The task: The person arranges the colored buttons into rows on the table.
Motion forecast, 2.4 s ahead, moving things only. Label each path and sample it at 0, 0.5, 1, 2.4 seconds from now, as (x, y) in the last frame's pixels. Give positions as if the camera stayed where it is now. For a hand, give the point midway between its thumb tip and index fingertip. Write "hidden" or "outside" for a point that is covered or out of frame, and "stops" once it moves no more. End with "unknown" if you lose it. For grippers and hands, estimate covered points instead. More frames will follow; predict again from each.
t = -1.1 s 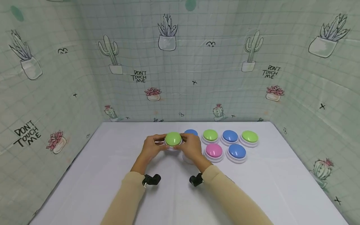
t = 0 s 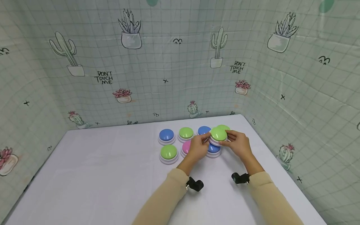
green round button: (218, 135) (232, 141) (232, 145) (231, 145)
left hand: (211, 137) (225, 145) (230, 153) (230, 156)
right hand: (223, 135) (234, 141) (235, 145) (234, 146)

